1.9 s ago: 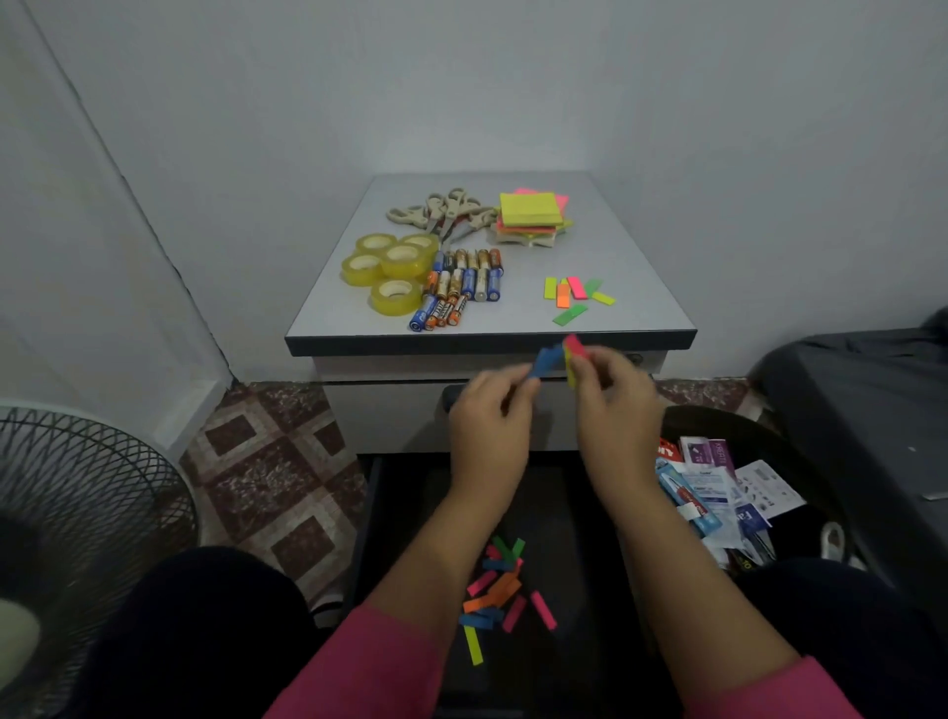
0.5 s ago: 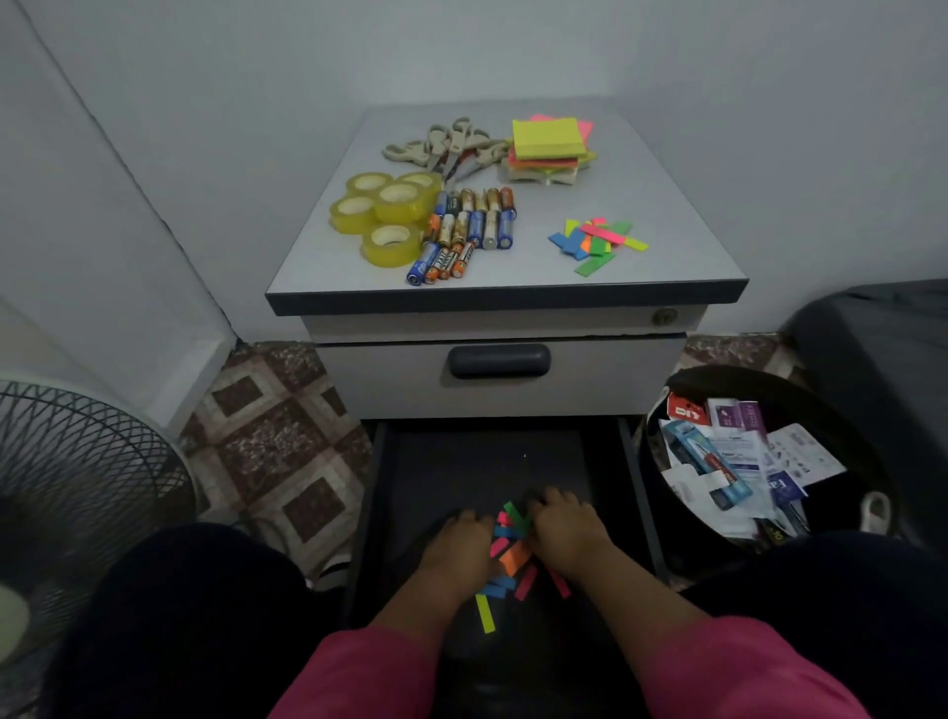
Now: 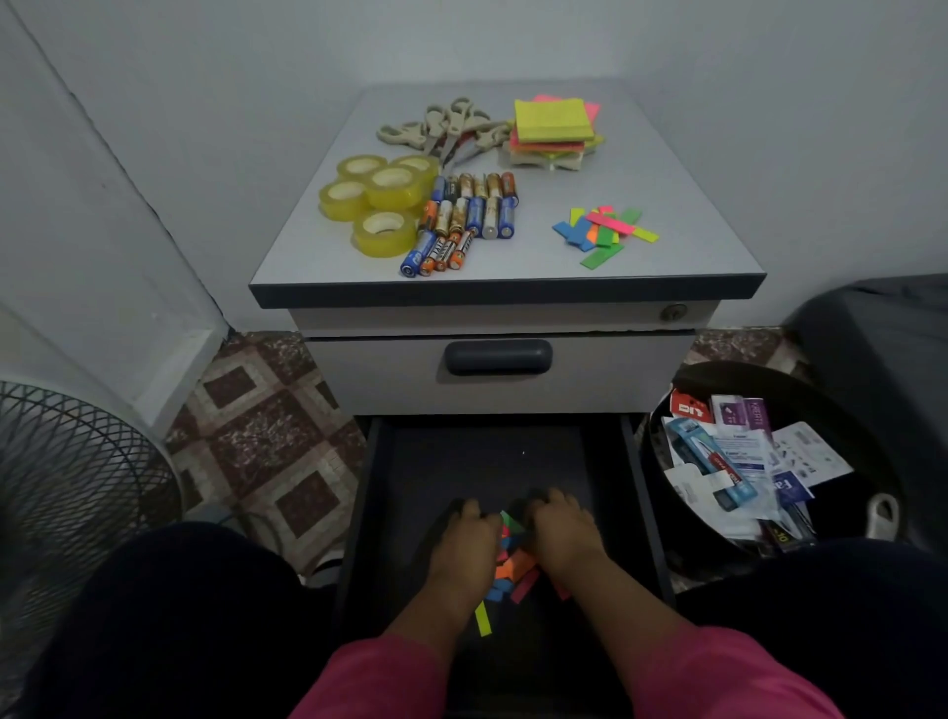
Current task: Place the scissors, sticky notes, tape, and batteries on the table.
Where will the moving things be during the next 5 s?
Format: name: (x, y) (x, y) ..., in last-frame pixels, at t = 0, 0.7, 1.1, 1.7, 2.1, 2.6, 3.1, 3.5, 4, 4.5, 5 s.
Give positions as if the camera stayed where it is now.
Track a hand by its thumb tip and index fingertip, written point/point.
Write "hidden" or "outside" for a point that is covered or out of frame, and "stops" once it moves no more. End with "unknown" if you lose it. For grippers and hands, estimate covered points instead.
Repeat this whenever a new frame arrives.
pink paper labels: hidden hidden hidden hidden (499, 553) (504, 521) (543, 305) (584, 224) (568, 230) stops
blue and green paper labels: hidden hidden hidden (523, 550) (532, 549) (533, 524) (576, 299) (603, 227) stops
left hand: (495, 536)/(498, 529) (496, 527)/(491, 529) (501, 545)/(506, 515) (497, 542)/(496, 539) (487, 558)/(484, 544) (499, 536)/(499, 530) (554, 285)/(548, 294) (565, 180)/(574, 172) (507, 401)/(517, 387) (472, 564)/(478, 553) (484, 583)/(490, 566)
right hand: (524, 532)/(523, 506) (546, 533)/(530, 517) (536, 552)/(538, 533) (542, 546)/(537, 547) (535, 549)/(538, 539) (546, 528)/(539, 530) (605, 301)/(600, 277) (642, 193)/(625, 179) (592, 391)/(581, 380) (546, 567)/(542, 538) (524, 549)/(522, 555)

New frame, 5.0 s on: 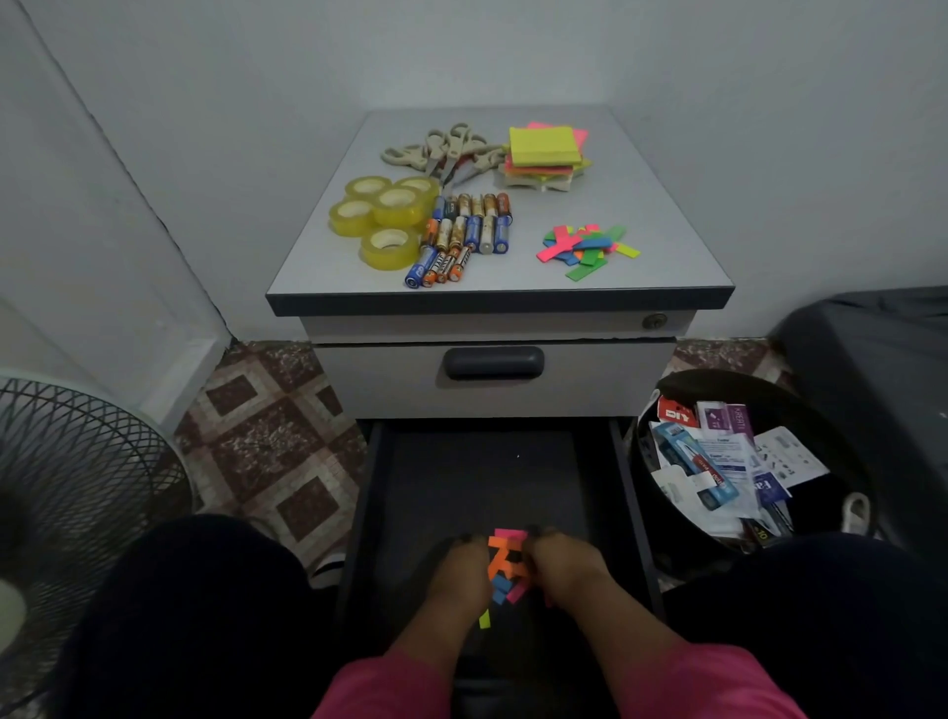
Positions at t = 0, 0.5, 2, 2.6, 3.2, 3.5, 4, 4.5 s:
blue paper labels: (501, 587) (496, 585) (495, 525) (570, 235) (571, 235) (573, 222) (573, 213) (565, 214)
orange and pink paper labels: (512, 568) (513, 569) (519, 501) (611, 214) (598, 225) (596, 224) (596, 219) (592, 216)
left hand: (481, 579)/(486, 563) (480, 571)/(481, 562) (483, 523)/(494, 526) (557, 236)/(562, 239) (573, 252)/(566, 223) (573, 233)/(565, 216) (570, 218)/(575, 214) (564, 215)/(582, 191)
right hand: (518, 545)/(517, 552) (513, 562)/(510, 543) (521, 506)/(525, 507) (613, 221)/(607, 228) (586, 247)/(597, 203) (580, 240)/(580, 215) (609, 224)/(587, 206) (616, 207)/(600, 193)

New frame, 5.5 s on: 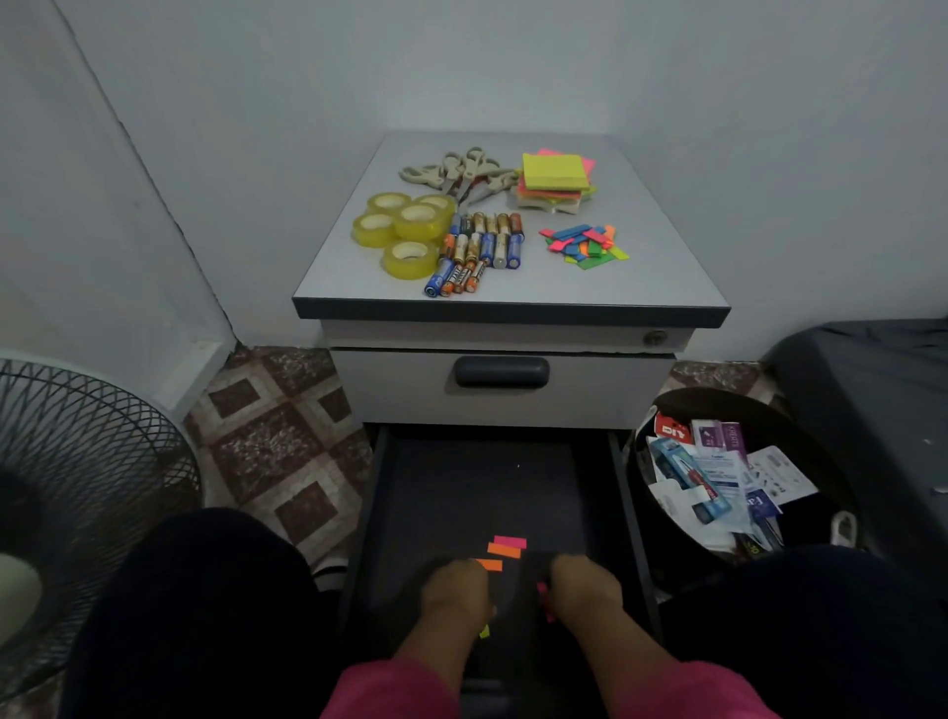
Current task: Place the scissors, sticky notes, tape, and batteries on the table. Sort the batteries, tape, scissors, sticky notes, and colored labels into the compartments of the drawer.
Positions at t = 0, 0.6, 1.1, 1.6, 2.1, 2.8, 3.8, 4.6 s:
dark drawer with grey front: (501, 541) (501, 541) (501, 541) (501, 541) (501, 541) (501, 541) (501, 541) (501, 568)
yellow, orange and pink paper labels: (502, 554) (504, 552) (500, 558) (505, 484) (579, 247) (592, 246) (582, 246) (582, 246)
left hand: (485, 603)/(474, 588) (485, 574)/(493, 574) (476, 561)/(476, 554) (488, 490)/(493, 493) (555, 249)/(569, 237) (569, 242)/(590, 228) (500, 664)/(479, 653) outside/(487, 667)
right hand: (545, 581)/(552, 579) (513, 552)/(516, 533) (519, 549)/(513, 538) (519, 491)/(512, 492) (605, 253)/(592, 263) (618, 224)/(596, 243) (496, 696)/(498, 649) outside/(507, 690)

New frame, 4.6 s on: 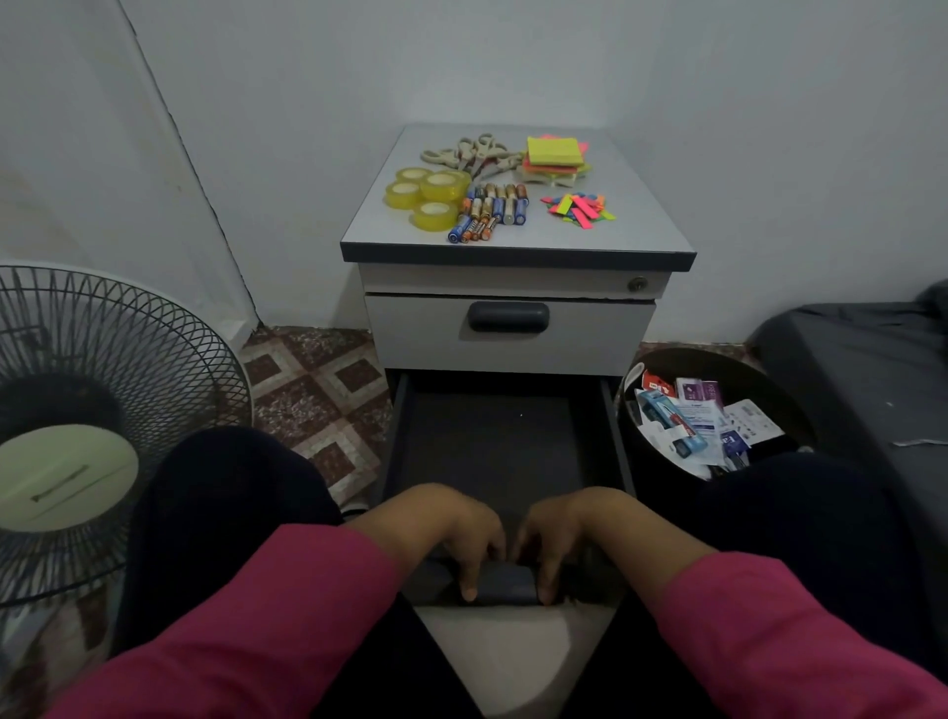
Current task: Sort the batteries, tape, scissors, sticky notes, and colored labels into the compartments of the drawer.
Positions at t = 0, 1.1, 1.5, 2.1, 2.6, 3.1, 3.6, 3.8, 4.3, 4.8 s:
dark drawer with grey front: (507, 497) (504, 478) (504, 454) (503, 447) (505, 422) (504, 392) (504, 367) (505, 362) (506, 355) (512, 352)
left hand: (468, 594)/(496, 556) (458, 515)/(489, 506) (460, 453)/(471, 438) (445, 458)/(439, 464) (450, 440)/(442, 448) (452, 410)/(447, 421) (470, 402)/(470, 383) (481, 407)/(478, 382) (492, 352)/(501, 334) (496, 356)/(507, 323)
right hand: (545, 597)/(514, 568) (546, 524)/(509, 512) (548, 455)/(524, 443) (578, 472)/(580, 479) (577, 442)/(573, 450) (574, 413)/(568, 417) (550, 419)/(555, 391) (535, 432)/(536, 386) (521, 432)/(527, 384) (521, 431)/(528, 380)

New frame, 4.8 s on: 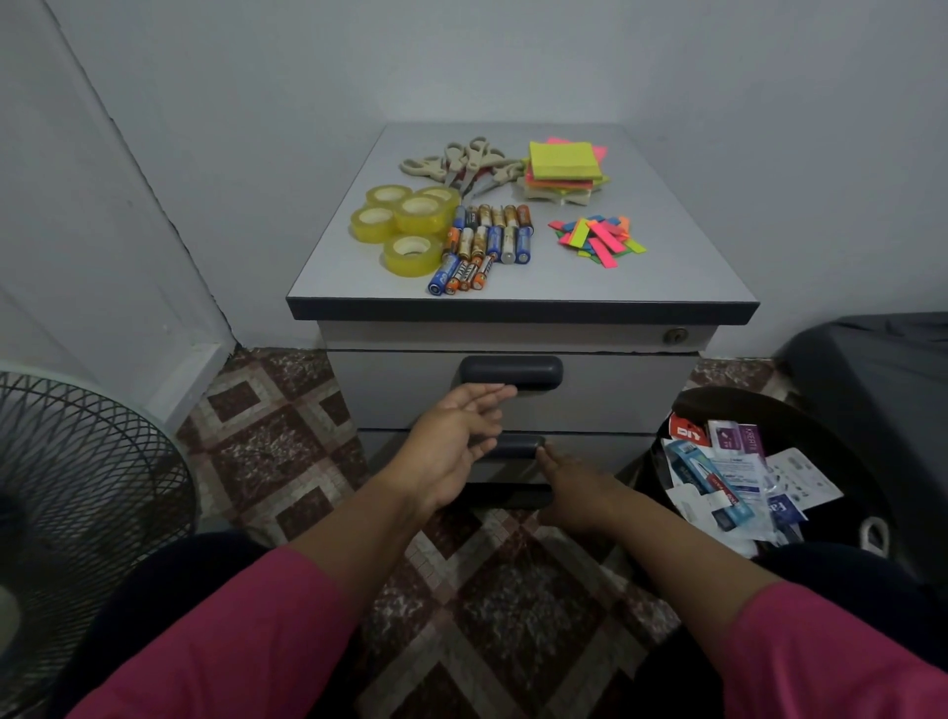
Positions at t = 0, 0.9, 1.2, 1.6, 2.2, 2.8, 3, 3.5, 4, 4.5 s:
grey drawer with cardboard dividers: (512, 388) (513, 404) (510, 404) (506, 403) (508, 427) (513, 451) (513, 461) (507, 477) (507, 490) (506, 512)
left hand: (494, 429)/(508, 386) (486, 457)/(507, 406) (482, 443)/(505, 425) (439, 374)/(459, 363) (450, 365)/(455, 374) (448, 388)/(453, 399) (450, 401)/(458, 412) (430, 408)/(436, 378) (423, 420)/(430, 411) (413, 454)/(423, 454)
right hand: (528, 510)/(535, 439) (546, 393)/(533, 382) (554, 389)/(557, 369) (556, 384)/(559, 357) (555, 386)/(560, 398) (549, 412)/(564, 434) (545, 430)/(566, 454) (555, 442)/(558, 388) (548, 451)/(559, 433) (553, 487)/(564, 477)

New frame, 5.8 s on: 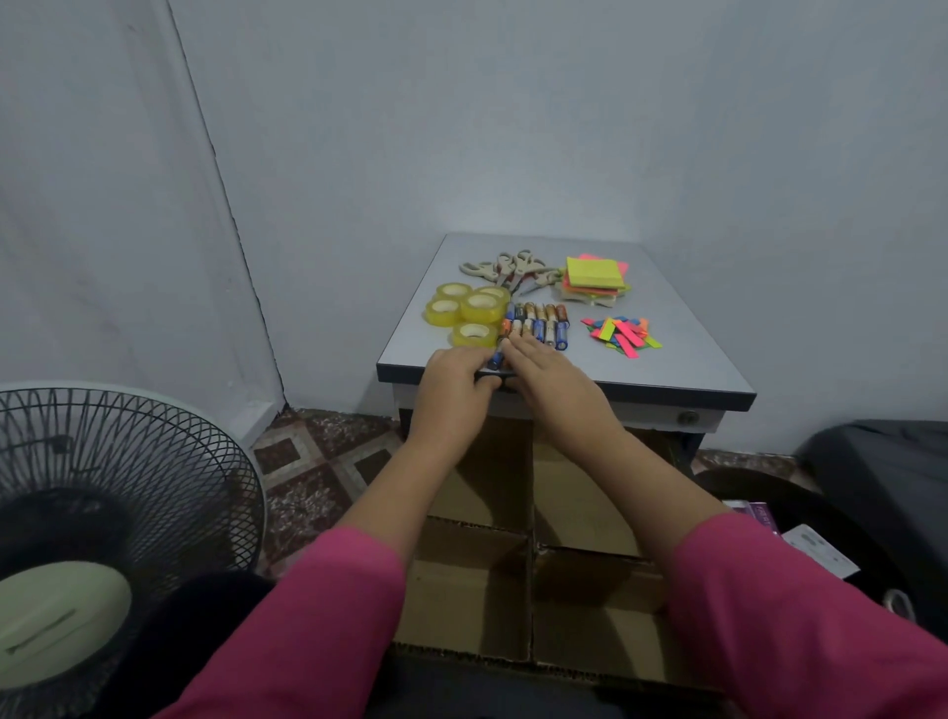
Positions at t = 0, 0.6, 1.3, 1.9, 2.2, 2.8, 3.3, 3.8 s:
blue battery: (495, 360) (496, 356) (482, 358) (438, 552) (438, 572) (455, 631) (484, 643) (486, 645)
bunch of orange batteries: (510, 363) hidden hidden hidden hidden (499, 647) stops
left hand: (494, 371)/(495, 343) (495, 364)/(495, 370) (470, 359)/(467, 348) (435, 533)/(445, 535) (438, 544)/(446, 547) (455, 597)/(464, 610) (488, 621)/(488, 624) (477, 644)/(498, 609)
right hand: (517, 381)/(503, 331) (525, 402)/(506, 360) (539, 395)/(521, 360) (471, 617)/(465, 603) (476, 615)/(467, 596) (527, 532)/(512, 522) stops

